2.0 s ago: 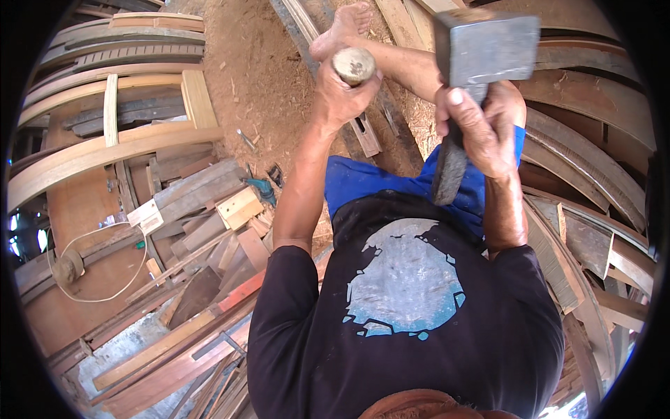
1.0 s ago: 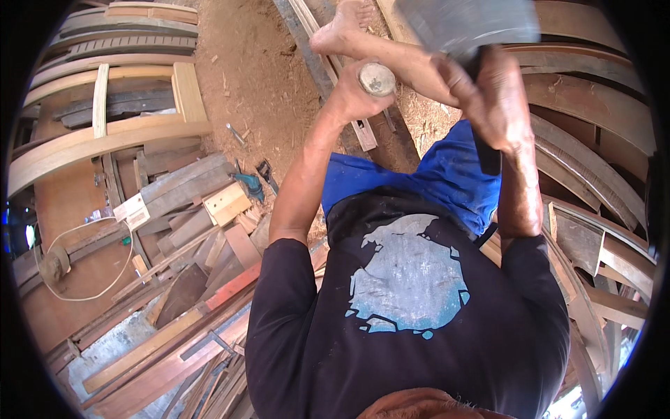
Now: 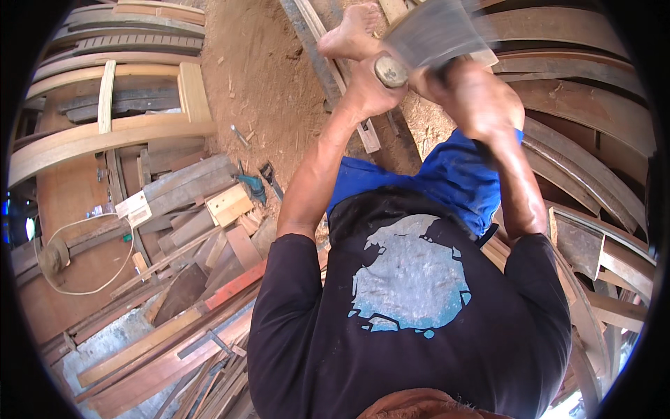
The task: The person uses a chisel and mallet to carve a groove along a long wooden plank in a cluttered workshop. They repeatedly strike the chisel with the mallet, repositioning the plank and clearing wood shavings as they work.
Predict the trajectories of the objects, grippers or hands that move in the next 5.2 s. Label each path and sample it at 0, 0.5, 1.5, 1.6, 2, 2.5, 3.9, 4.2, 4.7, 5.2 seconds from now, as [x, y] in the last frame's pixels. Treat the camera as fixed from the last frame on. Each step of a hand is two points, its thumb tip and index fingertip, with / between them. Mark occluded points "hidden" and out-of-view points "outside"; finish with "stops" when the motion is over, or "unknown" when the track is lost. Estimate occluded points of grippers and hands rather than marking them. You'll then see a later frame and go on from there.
chisel with round wooden handle: [389, 72] [375, 88] [353, 66] [357, 67] [383, 92] [362, 105] [353, 83] [355, 85] [353, 99] [347, 57]
steel hatchet-style mallet with dark handle: [444, 52] [399, 65] [518, 56] [534, 55] [401, 68] [384, 80] [470, 32] [393, 53] [373, 69] [502, 38]
left hand: [403, 85]/[395, 72] [390, 91]/[383, 78] [377, 71]/[368, 66] [380, 73]/[371, 66] [403, 86]/[394, 68] [386, 104]/[379, 90] [379, 89]/[367, 77] [377, 88]/[367, 77] [374, 97]/[366, 81] [374, 61]/[356, 42]
right hand: [430, 75]/[449, 80] [413, 76]/[425, 72] [469, 61]/[472, 48] [491, 48]/[490, 32] [420, 80]/[429, 71] [397, 98]/[407, 91] [415, 44]/[424, 36] [406, 78]/[418, 72] [391, 93]/[393, 78] [450, 43]/[458, 35]

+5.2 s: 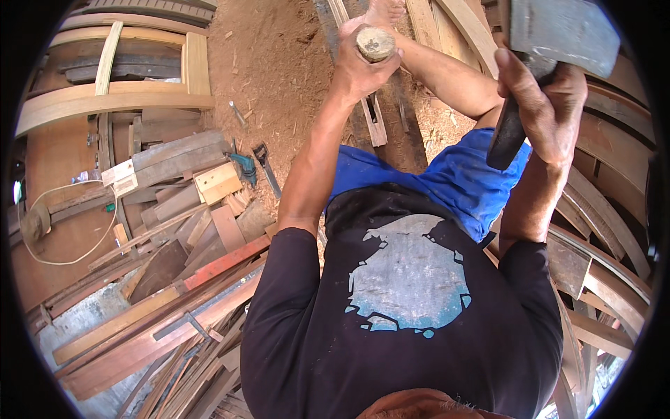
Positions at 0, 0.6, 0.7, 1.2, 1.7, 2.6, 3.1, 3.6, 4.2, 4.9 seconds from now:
chisel with round wooden handle: [375, 45] [374, 64] [373, 81] [377, 59] [365, 49] [403, 75] [389, 82] [374, 88] [379, 50] [407, 88]
steel hatchet-style mallet with dark handle: [544, 61] [453, 54] [404, 66] [474, 52] [484, 64] [444, 60] [434, 60] [401, 65] [549, 69] [433, 68]
left hand: [403, 55]/[386, 33] [396, 79]/[386, 58] [398, 84]/[389, 63] [395, 71]/[387, 58] [391, 59]/[380, 42] [419, 78]/[412, 62] [407, 85]/[399, 70] [395, 87]/[390, 72] [401, 60]/[391, 49] [419, 89]/[412, 72]
right hand: [498, 52]/[503, 47] [428, 84]/[434, 70] [421, 95]/[431, 91] [426, 69]/[427, 51] [452, 76]/[455, 61] [447, 85]/[467, 89] [438, 85]/[449, 80] [426, 84]/[439, 87] [506, 56]/[512, 55] [441, 86]/[462, 90]

